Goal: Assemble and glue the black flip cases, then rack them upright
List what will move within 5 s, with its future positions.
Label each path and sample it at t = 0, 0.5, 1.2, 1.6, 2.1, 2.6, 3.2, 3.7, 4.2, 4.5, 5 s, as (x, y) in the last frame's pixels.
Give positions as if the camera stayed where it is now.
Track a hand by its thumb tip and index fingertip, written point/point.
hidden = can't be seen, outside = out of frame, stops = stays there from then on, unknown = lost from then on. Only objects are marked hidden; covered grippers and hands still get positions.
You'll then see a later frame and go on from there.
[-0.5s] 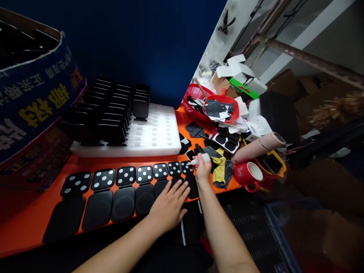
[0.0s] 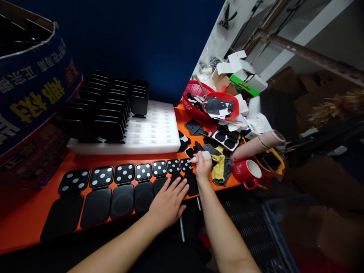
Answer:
small white glue bottle: (202, 157) (199, 158) (194, 161) (187, 159) (185, 156) (172, 161) (172, 156) (157, 162) (154, 158) (153, 158) (135, 161)
left hand: (186, 206)/(191, 187) (187, 206)/(191, 186) (186, 206)/(189, 189) (175, 206)/(181, 194) (175, 206)/(180, 195) (163, 207)/(168, 196) (156, 206)/(163, 197) (156, 207)/(163, 197) (155, 208)/(163, 198) (147, 208)/(155, 197) (130, 206)/(139, 200)

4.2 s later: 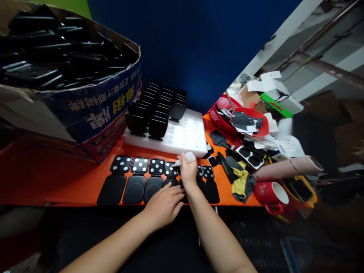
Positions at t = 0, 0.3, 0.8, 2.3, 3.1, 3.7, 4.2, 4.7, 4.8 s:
small white glue bottle: (187, 159) (187, 158) (172, 157) (150, 151) (125, 147) (184, 156) (228, 146) stops
left hand: (182, 203)/(189, 196) (176, 201)/(182, 193) (162, 195)/(169, 192) (148, 192)/(152, 195) (137, 191)/(142, 193) (139, 192)/(141, 189) (140, 192)/(140, 187) (155, 194)/(156, 188) (173, 200)/(175, 196)
right hand: (184, 154)/(181, 156) (184, 152)/(179, 156) (167, 153)/(167, 156) (145, 147)/(148, 150) (121, 144)/(127, 147) (189, 151)/(185, 153) (229, 139)/(225, 139) (219, 155)/(221, 156) (213, 162)/(218, 161)

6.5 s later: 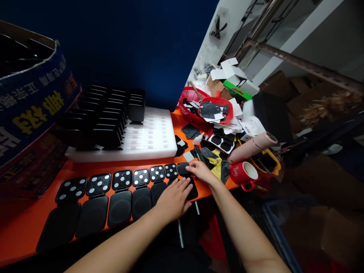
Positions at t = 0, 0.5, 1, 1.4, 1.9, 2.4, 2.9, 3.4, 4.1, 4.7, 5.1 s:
glossy black square insert: (188, 156) (188, 156) (188, 156) (188, 156) (187, 155) (182, 178) (175, 171) (171, 171) stops
left hand: (192, 203)/(194, 186) (192, 203)/(194, 185) (192, 203)/(194, 185) (192, 204)/(193, 187) (191, 205)/(195, 186) (177, 177)/(176, 180) (180, 202)/(185, 190) stops
right hand: (186, 167)/(190, 169) (186, 167)/(189, 170) (190, 173)/(183, 170) (186, 179)/(179, 173) (185, 160)/(190, 155) (191, 181)/(188, 174) (179, 169)/(183, 171) (174, 170)/(178, 171) (172, 170)/(177, 170) (171, 177)/(167, 175) (179, 152)/(181, 145)

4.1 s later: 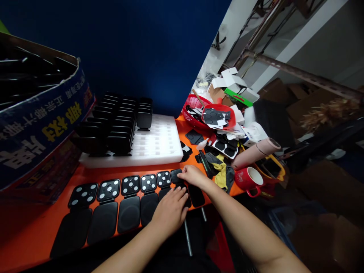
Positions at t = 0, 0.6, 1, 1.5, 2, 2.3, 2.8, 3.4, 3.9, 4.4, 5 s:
glossy black square insert: hidden hidden (185, 154) (167, 178) (164, 179) stops
left hand: (187, 208)/(189, 195) (186, 207)/(191, 196) (186, 207)/(191, 194) (178, 209)/(183, 201) stops
right hand: (178, 175)/(183, 175) (178, 182)/(174, 181) (184, 157)/(187, 151) (170, 179)/(174, 180) (166, 179)/(172, 182) (166, 179)/(172, 181) (165, 178)/(171, 180) (164, 190)/(159, 186) (171, 182)/(168, 178) (185, 150)/(187, 146) (196, 149)/(195, 152)

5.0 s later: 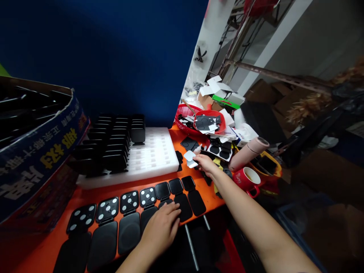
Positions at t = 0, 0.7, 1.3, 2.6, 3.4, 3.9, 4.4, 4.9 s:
glossy black square insert: hidden hidden (173, 172) (148, 198) (149, 197) (146, 197) stops
glossy black square insert: (192, 163) (170, 160) (172, 159) stops
glossy black square insert: (189, 155) (163, 155) stops
left hand: (178, 218)/(183, 211) (177, 219)/(183, 211) (162, 198)/(162, 188) (151, 228)/(156, 217) (151, 228)/(156, 217) (150, 227)/(155, 220) (151, 228)/(156, 216) (149, 237)/(157, 227)
right hand: (191, 156)/(191, 159) (168, 165)/(169, 157) (172, 170)/(178, 169) (149, 195)/(156, 198) (148, 193)/(155, 198) (146, 213)/(143, 207) (152, 194)/(150, 194) (175, 165)/(175, 153)

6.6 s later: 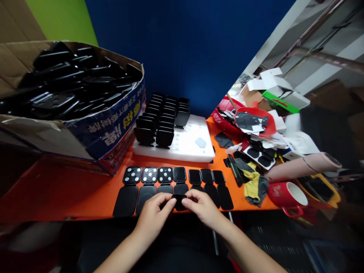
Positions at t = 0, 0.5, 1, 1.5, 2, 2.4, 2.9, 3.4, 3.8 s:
glossy black square insert: (180, 202) (164, 175) (163, 175) (163, 175) (163, 174) (164, 175) (167, 175) hidden hidden
glossy black square insert: (201, 143) (201, 143) (201, 143) (201, 143) (201, 143) (201, 143) (200, 142) (170, 168) (149, 176)
left hand: (174, 199)/(175, 203) (171, 204)/(176, 195) (172, 205)/(175, 195) (171, 205)/(175, 195) (171, 204)/(175, 196) (171, 206)/(177, 196) (169, 205)/(174, 196) (150, 205)/(156, 195) (149, 202)/(155, 193)
right hand: (183, 199)/(186, 203) (169, 173)/(172, 178) (168, 172)/(172, 178) (167, 172)/(172, 176) (165, 185)/(162, 182) (164, 183)/(159, 180) (199, 145)/(203, 144) (173, 170)/(177, 173) (152, 174)/(159, 178)

